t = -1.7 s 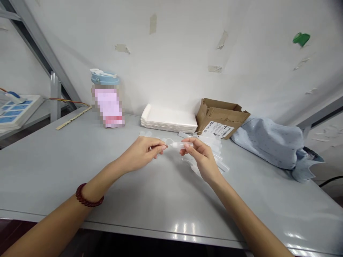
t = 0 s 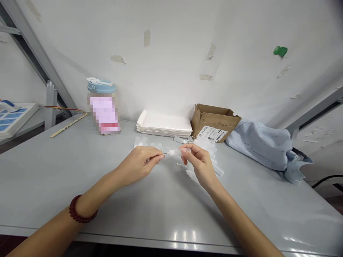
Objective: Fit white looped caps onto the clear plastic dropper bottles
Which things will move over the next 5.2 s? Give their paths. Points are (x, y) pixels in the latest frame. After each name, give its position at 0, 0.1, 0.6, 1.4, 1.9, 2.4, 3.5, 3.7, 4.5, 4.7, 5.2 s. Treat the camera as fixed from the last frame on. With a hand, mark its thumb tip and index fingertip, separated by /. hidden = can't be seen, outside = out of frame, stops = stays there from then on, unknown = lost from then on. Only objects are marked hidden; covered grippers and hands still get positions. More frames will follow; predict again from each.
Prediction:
clear dropper bottle with white looped cap: (177, 153) (178, 152) (179, 153) (175, 157) (174, 161) (176, 157) (174, 167) (170, 162) (154, 158) stops
left hand: (163, 155)/(159, 166) (162, 155)/(159, 165) (163, 156)/(159, 166) (160, 161)/(156, 171) (161, 162)/(159, 171) (160, 155)/(162, 159) (163, 167)/(160, 174) (159, 158)/(156, 165) (143, 164)/(129, 162) (142, 169)/(132, 164) (145, 171)/(136, 166)
right hand: (183, 149)/(180, 151) (184, 149)/(181, 151) (184, 149)/(181, 152) (179, 154)/(176, 158) (176, 157)/(173, 160) (177, 158)/(174, 154) (173, 166)/(169, 166) (172, 164)/(169, 156) (177, 158)/(174, 151) (177, 159)/(174, 153) (181, 138)/(176, 138)

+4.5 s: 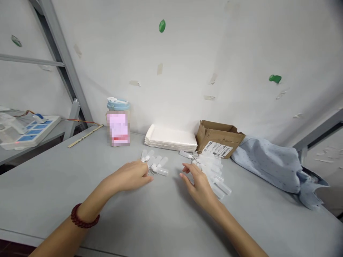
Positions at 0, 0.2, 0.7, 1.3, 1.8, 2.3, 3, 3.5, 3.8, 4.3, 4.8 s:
clear dropper bottle with white looped cap: (185, 154) (185, 154) (183, 154) (180, 154) (194, 166) (195, 168) (193, 171) (193, 171) (193, 173) (190, 177) (190, 173)
left hand: (150, 178)/(138, 175) (149, 183)/(140, 177) (152, 185)/(144, 179) (165, 174)/(152, 179) (182, 182)/(181, 185) (176, 169)/(177, 182) (176, 173)/(172, 188) (177, 172)/(174, 186) (176, 173)/(172, 188) (174, 177)/(170, 192) (172, 174)/(173, 178)
right hand: (183, 173)/(180, 166) (183, 174)/(180, 168) (186, 153)/(182, 152) (185, 159)/(180, 157) (189, 168)/(194, 158) (190, 166)/(193, 165) (190, 169)/(191, 170) (191, 170)/(191, 170) (187, 172)/(190, 172) (185, 175)/(188, 176) (188, 171)/(188, 170)

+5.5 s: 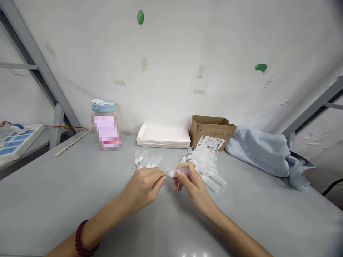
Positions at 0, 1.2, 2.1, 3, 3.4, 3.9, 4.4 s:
clear dropper bottle with white looped cap: (180, 173) (182, 170) (150, 156) stops
clear dropper bottle with white looped cap: hidden hidden (193, 186) (186, 179) (186, 183) (186, 185) hidden
left hand: (163, 176)/(166, 182) (163, 171)/(166, 175) (142, 162)/(135, 169) (168, 180)/(171, 181) (167, 175)/(168, 181) (169, 175)/(168, 182) (170, 176)/(168, 182)
right hand: (177, 169)/(177, 172) (181, 164)/(182, 171) (194, 191)/(187, 181) (182, 179)/(175, 174) (180, 182)/(169, 176) (179, 183)/(169, 177) (177, 182)/(170, 181)

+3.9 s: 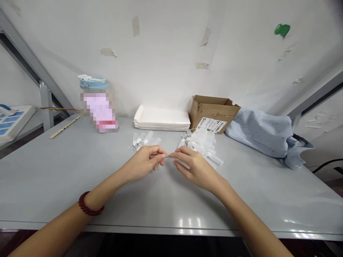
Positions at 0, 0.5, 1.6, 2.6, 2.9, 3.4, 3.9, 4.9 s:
clear dropper bottle with white looped cap: (184, 164) hidden (175, 148) (167, 148) (157, 144) (162, 142) stops
clear dropper bottle with white looped cap: (181, 143) (181, 143) (181, 143) (181, 143) (182, 142) (182, 143) (180, 145) (177, 150)
left hand: (167, 155)/(166, 161) (168, 156)/(167, 162) (161, 146)/(161, 152) (156, 150)/(154, 156) (150, 148)/(140, 157) (153, 151)/(142, 160) (163, 151)/(163, 143) (162, 148)/(163, 159)
right hand: (177, 162)/(167, 157) (175, 162)/(168, 161) (181, 153)/(175, 145) (182, 151)/(177, 140) (182, 152)/(177, 148) (183, 152)/(180, 152) (182, 144)/(186, 147) (180, 148)/(184, 150)

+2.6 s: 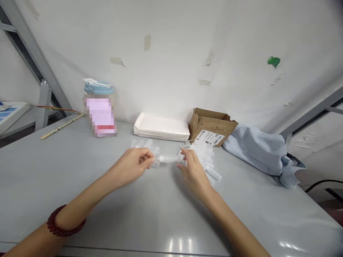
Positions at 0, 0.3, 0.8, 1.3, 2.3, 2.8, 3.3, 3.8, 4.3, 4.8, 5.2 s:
clear dropper bottle with white looped cap: (168, 159) (157, 154) (161, 154) stops
clear dropper bottle with white looped cap: (181, 153) (181, 153) (181, 154) (181, 157) (178, 162) (179, 162) (180, 163) (180, 163) (180, 163) stops
left hand: (156, 160)/(152, 166) (149, 157)/(137, 166) (151, 161)/(139, 170) (162, 161)/(162, 153) (163, 159)/(162, 171) (163, 158)/(162, 170) (162, 159)/(161, 171) (162, 159)/(161, 170) (162, 159)/(161, 171) (161, 164)/(161, 174) (161, 164)/(159, 174)
right hand: (181, 163)/(177, 150) (180, 163)/(176, 158) (181, 163)/(178, 163) (183, 156)/(186, 159) (181, 160)/(185, 163) (183, 160)/(187, 163) (184, 159)/(188, 164) (183, 159)/(187, 164) (183, 159)/(188, 164) (180, 161)/(183, 164) (179, 164)/(182, 167)

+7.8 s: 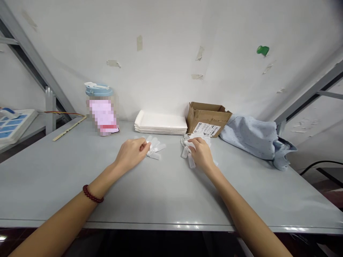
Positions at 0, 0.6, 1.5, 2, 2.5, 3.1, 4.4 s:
clear dropper bottle with white looped cap: (190, 144) (188, 141) (175, 148) (175, 148) (173, 149) (173, 151) (160, 150)
left hand: (149, 144)/(142, 152) (154, 145)/(151, 150) (161, 146)/(160, 152) (161, 145)/(159, 153) (161, 146)/(159, 152) (162, 150)/(161, 156) (154, 149)/(152, 153)
right hand: (191, 146)/(187, 142) (187, 143)/(185, 138) (181, 149)/(180, 156) (181, 149)/(180, 156) (178, 150)/(175, 155) (176, 152)/(173, 157) (179, 147)/(183, 144)

